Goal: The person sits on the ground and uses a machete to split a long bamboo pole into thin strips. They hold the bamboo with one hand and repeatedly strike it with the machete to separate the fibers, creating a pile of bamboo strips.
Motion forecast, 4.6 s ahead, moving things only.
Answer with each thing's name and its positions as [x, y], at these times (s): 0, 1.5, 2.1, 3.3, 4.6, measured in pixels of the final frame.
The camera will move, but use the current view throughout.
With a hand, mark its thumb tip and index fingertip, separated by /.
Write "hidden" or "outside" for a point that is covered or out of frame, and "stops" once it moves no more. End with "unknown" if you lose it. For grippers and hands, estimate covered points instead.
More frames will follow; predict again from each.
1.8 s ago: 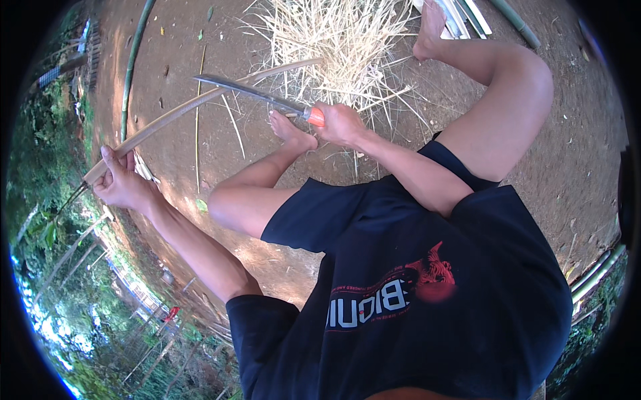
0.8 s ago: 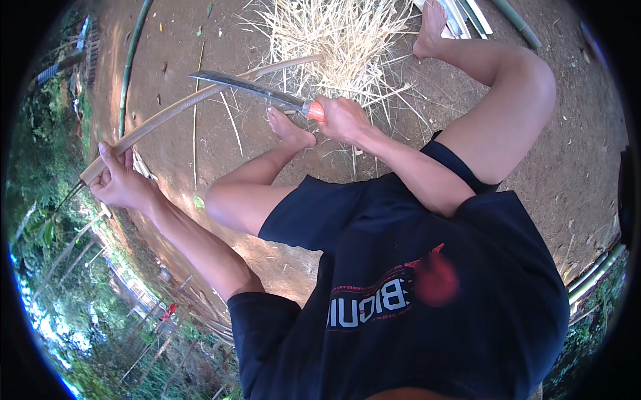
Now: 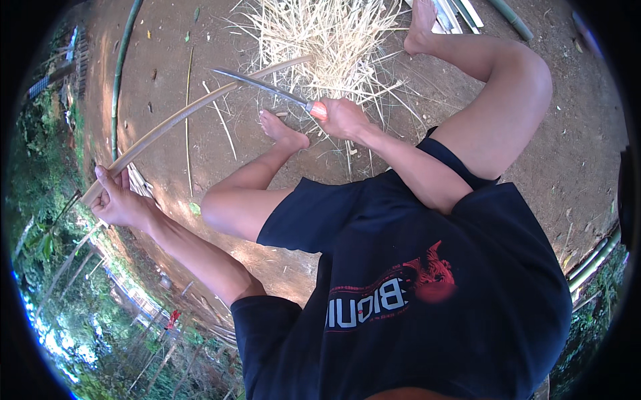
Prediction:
machete with orange handle: [278, 93] [285, 92] [343, 74] [289, 94] [313, 87]
long split bamboo strip: [192, 107] [201, 118] [201, 117] [193, 109] [195, 105]
left hand: [99, 169]/[102, 180] [112, 190]/[119, 188] [110, 187]/[108, 181] [105, 185]/[104, 173] [104, 184]/[101, 171]
right hand: [330, 121]/[328, 112] [329, 115]/[323, 107] [363, 97]/[366, 93] [330, 121]/[327, 113] [341, 115]/[340, 107]

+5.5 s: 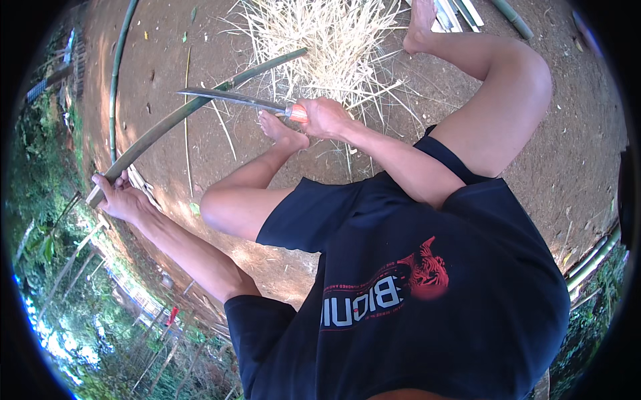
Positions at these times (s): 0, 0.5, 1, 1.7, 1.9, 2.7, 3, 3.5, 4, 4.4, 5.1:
machete with orange handle: [255, 103] [319, 73] [313, 73] [286, 86] [267, 100] [225, 114] [249, 97] [248, 102] [333, 68] [274, 84] [317, 73]
left hand: [95, 177]/[100, 180] [99, 185]/[107, 186] [100, 181]/[105, 180] [103, 181]/[109, 181] [102, 192]/[107, 192] [100, 184]/[106, 184] [102, 187]/[107, 189] [102, 188]/[106, 189] [102, 183]/[106, 181] [98, 178]/[102, 178] [103, 184]/[110, 189]
right hand: [309, 119]/[305, 109] [344, 100]/[346, 95] [337, 104]/[336, 99] [324, 115]/[318, 105] [318, 121]/[312, 111] [282, 132]/[278, 123] [299, 123]/[294, 113] [308, 122]/[299, 114] [358, 92]/[361, 87] [311, 111]/[305, 104] [346, 99]/[348, 94]

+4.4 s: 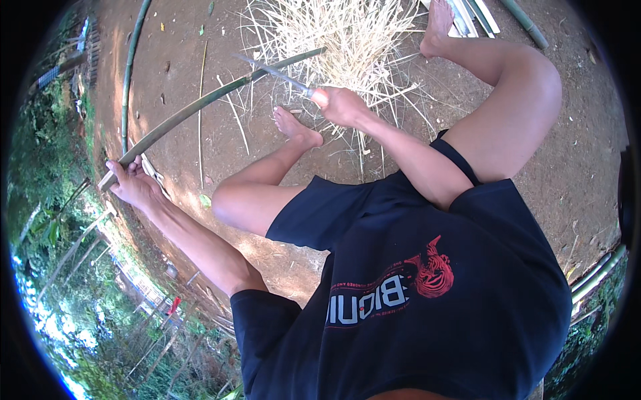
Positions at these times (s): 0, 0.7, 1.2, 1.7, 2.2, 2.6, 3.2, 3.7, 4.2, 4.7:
machete with orange handle: [290, 81] [334, 73] [245, 115] [310, 79] [347, 70] [269, 99] [294, 89] [352, 73] [337, 78] [350, 75]
left hand: [109, 165]/[113, 164] [114, 170]/[121, 176] [110, 171]/[113, 170] [113, 170]/[116, 171] [115, 171]/[116, 169] [115, 169]/[109, 159] [114, 173]/[109, 164] [116, 171]/[111, 161] stops
right hand: [326, 110]/[321, 103] [362, 100]/[363, 95] [304, 131]/[299, 122] [349, 106]/[345, 99] [372, 97]/[375, 93] [319, 121]/[312, 112] [335, 117]/[330, 108] [374, 97]/[376, 93] [363, 108]/[363, 102] [364, 104]/[368, 106]

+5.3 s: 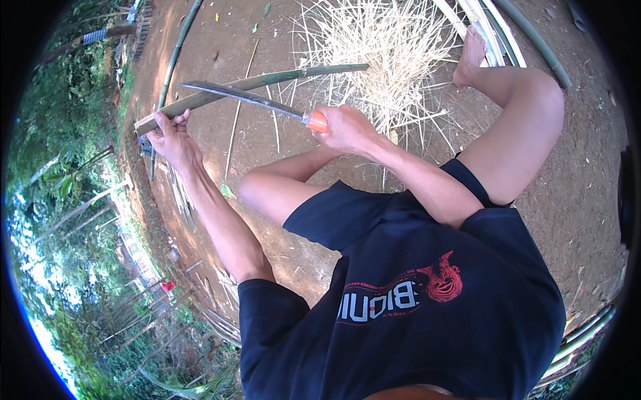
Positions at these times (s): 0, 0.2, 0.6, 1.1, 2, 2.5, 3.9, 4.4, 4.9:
machete with orange handle: [266, 103] [297, 92] [318, 92] [380, 89] [321, 93] [302, 98] [316, 100] [318, 101] [326, 96]
long split bamboo strip: [245, 85] [247, 84] [254, 85] [254, 84] [253, 87] [252, 88] [253, 104] stops
left hand: [158, 115]/[161, 115] [157, 116]/[160, 115] [153, 121]/[159, 124] [152, 121]/[160, 122] [156, 122]/[159, 124] [160, 119]/[159, 124] [165, 153]/[167, 144] [169, 165]/[169, 154] [170, 164]/[170, 154]
right hand: [322, 131]/[317, 120] [335, 128]/[335, 119] [364, 126]/[360, 118] [397, 115]/[401, 113] [350, 126]/[351, 122] [352, 127]/[343, 116] [363, 125]/[359, 117] [367, 130]/[363, 120] [369, 128]/[364, 120]

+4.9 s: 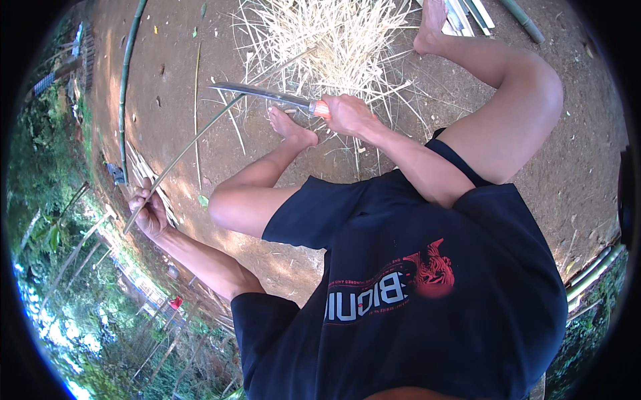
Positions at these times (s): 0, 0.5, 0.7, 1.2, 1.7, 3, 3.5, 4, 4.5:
machete with orange handle: [278, 98] [278, 102] [272, 109] [264, 115] [292, 90] [319, 77] [299, 82] [274, 97] [287, 89]
left hand: [141, 214]/[138, 204] [137, 214]/[136, 205] [135, 213]/[133, 202] [134, 210]/[133, 197] [130, 210]/[129, 192] [131, 213]/[131, 197] [126, 191]/[133, 186] [126, 189]/[133, 188] [134, 206]/[136, 202]
right hand: [330, 123]/[324, 115] [332, 127]/[326, 116] [324, 135]/[318, 123] [328, 127]/[321, 116] [336, 120]/[330, 110] [348, 101]/[348, 95] [327, 112]/[327, 106] [325, 116]/[323, 108] [315, 119]/[315, 111]

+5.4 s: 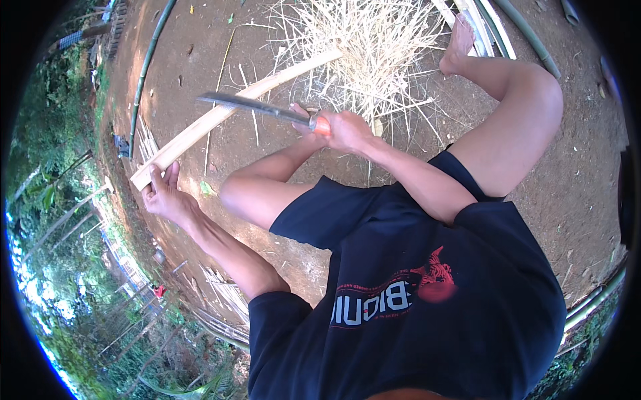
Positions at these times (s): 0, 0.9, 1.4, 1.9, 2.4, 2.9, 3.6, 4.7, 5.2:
machete with orange handle: [272, 112] [287, 100] [338, 78] [349, 76] [294, 92] [341, 76] [348, 77] stops
long split bamboo strip: [226, 110] [229, 102] [236, 104] [235, 102] [233, 98] [234, 96] [236, 100] [173, 149] [182, 71]
left hand: [152, 166]/[151, 163] [149, 162]/[151, 163] [151, 167]/[153, 168] [151, 170]/[153, 167] [146, 166]/[145, 159] [145, 162]/[146, 157] [146, 168]/[152, 167] [77, 254]/[69, 240] [94, 132]/[98, 118]
right hand: [331, 131]/[330, 120] [341, 123]/[336, 113] [361, 106]/[360, 99] [363, 107]/[365, 105] [349, 120]/[344, 109] [365, 113]/[363, 104] [370, 103]/[373, 99] [298, 98]/[292, 67] [306, 120]/[308, 118]

